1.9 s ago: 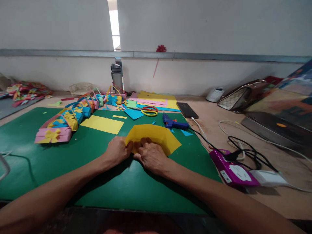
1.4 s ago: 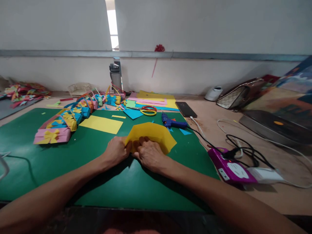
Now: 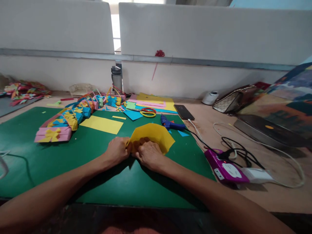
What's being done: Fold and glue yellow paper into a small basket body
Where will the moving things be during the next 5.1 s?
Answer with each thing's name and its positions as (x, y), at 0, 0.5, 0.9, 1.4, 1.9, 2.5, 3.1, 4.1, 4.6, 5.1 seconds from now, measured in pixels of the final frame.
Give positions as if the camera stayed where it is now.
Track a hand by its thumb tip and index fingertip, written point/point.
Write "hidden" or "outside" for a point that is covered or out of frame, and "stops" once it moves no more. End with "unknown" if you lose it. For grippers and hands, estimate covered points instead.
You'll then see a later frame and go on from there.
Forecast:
left hand: (129, 145)/(128, 149) (129, 145)/(129, 147) (129, 144)/(129, 148) (129, 144)/(129, 147) (129, 144)/(129, 148) (133, 162)/(132, 154) (134, 162)/(132, 154) (159, 189)/(152, 161) (161, 189)/(153, 164) (161, 189)/(154, 165)
right hand: (133, 151)/(137, 150) (134, 152)/(138, 151) (133, 152)/(138, 151) (133, 158)/(135, 154) (134, 163)/(135, 157) (135, 163)/(134, 155) (149, 163)/(150, 160) (160, 150)/(152, 147) (152, 147)/(149, 144) (148, 147)/(147, 143)

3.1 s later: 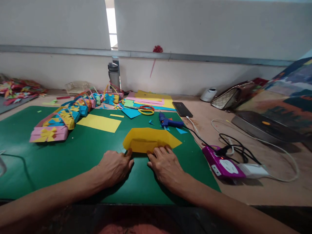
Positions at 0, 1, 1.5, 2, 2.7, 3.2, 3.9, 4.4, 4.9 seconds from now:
blue hot glue gun: (168, 122) (168, 122) (168, 122) (168, 122) (168, 122) (168, 122) (168, 122) (171, 116) (226, 130)
left hand: (132, 160)/(130, 152) (157, 186)/(150, 159) (159, 187)/(151, 162) (159, 186)/(152, 163) (158, 185)/(150, 162) (158, 183)/(153, 158) (158, 186)/(152, 161) stops
right hand: (147, 161)/(148, 157) (158, 147)/(150, 144) (150, 145)/(147, 142) (146, 145)/(145, 141) (153, 155)/(152, 156) (155, 155)/(153, 156) (180, 117)/(182, 119) (171, 121)/(173, 117) (220, 151)/(200, 145)

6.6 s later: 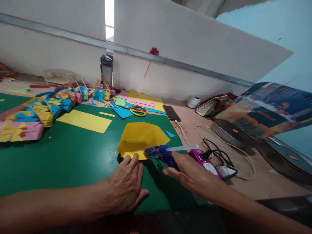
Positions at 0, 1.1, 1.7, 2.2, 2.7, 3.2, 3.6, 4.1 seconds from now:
blue hot glue gun: (162, 155) (142, 147) (139, 143) (144, 137) (176, 120) (164, 123) (162, 128) (165, 132)
left hand: (150, 191)/(142, 166) (150, 190)/(140, 169) (149, 189)/(141, 167) (148, 189)/(142, 165) (150, 190)/(146, 163) (150, 183)/(144, 157) (152, 176)/(146, 155) (149, 174)/(145, 160)
right hand: (166, 166)/(168, 166) (145, 159)/(144, 155) (143, 155)/(140, 151) (145, 151)/(143, 150) (173, 126)/(177, 122) (173, 127)/(170, 117) (168, 136)/(166, 132) (151, 168)/(143, 156)

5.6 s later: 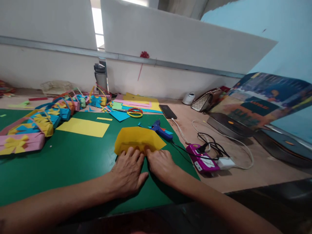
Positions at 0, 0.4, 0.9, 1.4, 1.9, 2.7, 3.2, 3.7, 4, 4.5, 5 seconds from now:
left hand: (148, 172)/(144, 156) (148, 172)/(144, 155) (147, 175)/(141, 157) (142, 176)/(136, 154) (141, 172)/(135, 152) (140, 170)/(135, 156) (139, 169)/(136, 153) (136, 172)/(135, 154) (138, 181)/(132, 160) (144, 182)/(142, 178) (141, 174)/(138, 173)
right hand: (151, 157)/(149, 154) (157, 159)/(162, 163) (151, 167)/(141, 155) (144, 165)/(133, 151) (142, 161)/(132, 149) (139, 160)/(133, 152) (140, 160)/(132, 149) (141, 165)/(132, 153) (139, 167)/(134, 163) (159, 146)/(159, 162) (171, 133)/(160, 126)

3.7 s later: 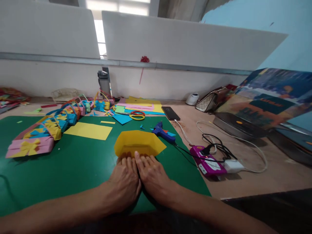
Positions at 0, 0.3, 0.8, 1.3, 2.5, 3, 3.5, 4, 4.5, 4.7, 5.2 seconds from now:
yellow folded paper basket body: (139, 144) (139, 144) (139, 144) (139, 144) (141, 142) (142, 149) (135, 143) (136, 146) (135, 145) (136, 144) (139, 138)
left hand: (137, 175)/(137, 156) (140, 184)/(134, 163) (145, 184)/(143, 181) (142, 176)/(139, 175) (117, 132)/(120, 131) (125, 148)/(131, 144) (123, 133)/(127, 131) (124, 138)/(132, 136) (124, 140)/(131, 138) (125, 140)/(130, 139) (125, 137)/(124, 136)
right hand: (142, 167)/(134, 155) (139, 169)/(135, 165) (158, 148)/(159, 164) (170, 135)/(160, 128) (151, 138)/(153, 144) (153, 134)/(156, 141) (152, 139)/(139, 138) (147, 143)/(140, 141) (147, 139)/(142, 143) (147, 138)/(142, 141) (153, 133)/(148, 132)

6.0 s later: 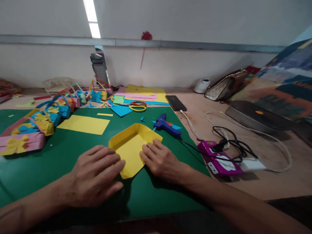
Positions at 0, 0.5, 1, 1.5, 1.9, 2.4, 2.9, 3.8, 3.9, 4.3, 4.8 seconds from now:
yellow folded paper basket body: (134, 148) (130, 149) (128, 144) (123, 146) (124, 145) (127, 144) (130, 143) stops
left hand: (119, 185)/(130, 168) (122, 168)/(123, 175) (125, 159)/(134, 152) (138, 208)/(133, 183) (130, 192)/(130, 173) (114, 158)/(118, 161) (117, 154)/(125, 151) (120, 157)/(127, 152) (119, 158)/(127, 152) (117, 152)/(127, 152) (120, 151)/(130, 149)
right hand: (145, 155)/(142, 152) (145, 154)/(137, 153) (137, 162)/(129, 149) (133, 162)/(128, 154) (131, 165)/(127, 152) (133, 165)/(129, 155) (136, 162)/(130, 149) (134, 161)/(130, 143) stops

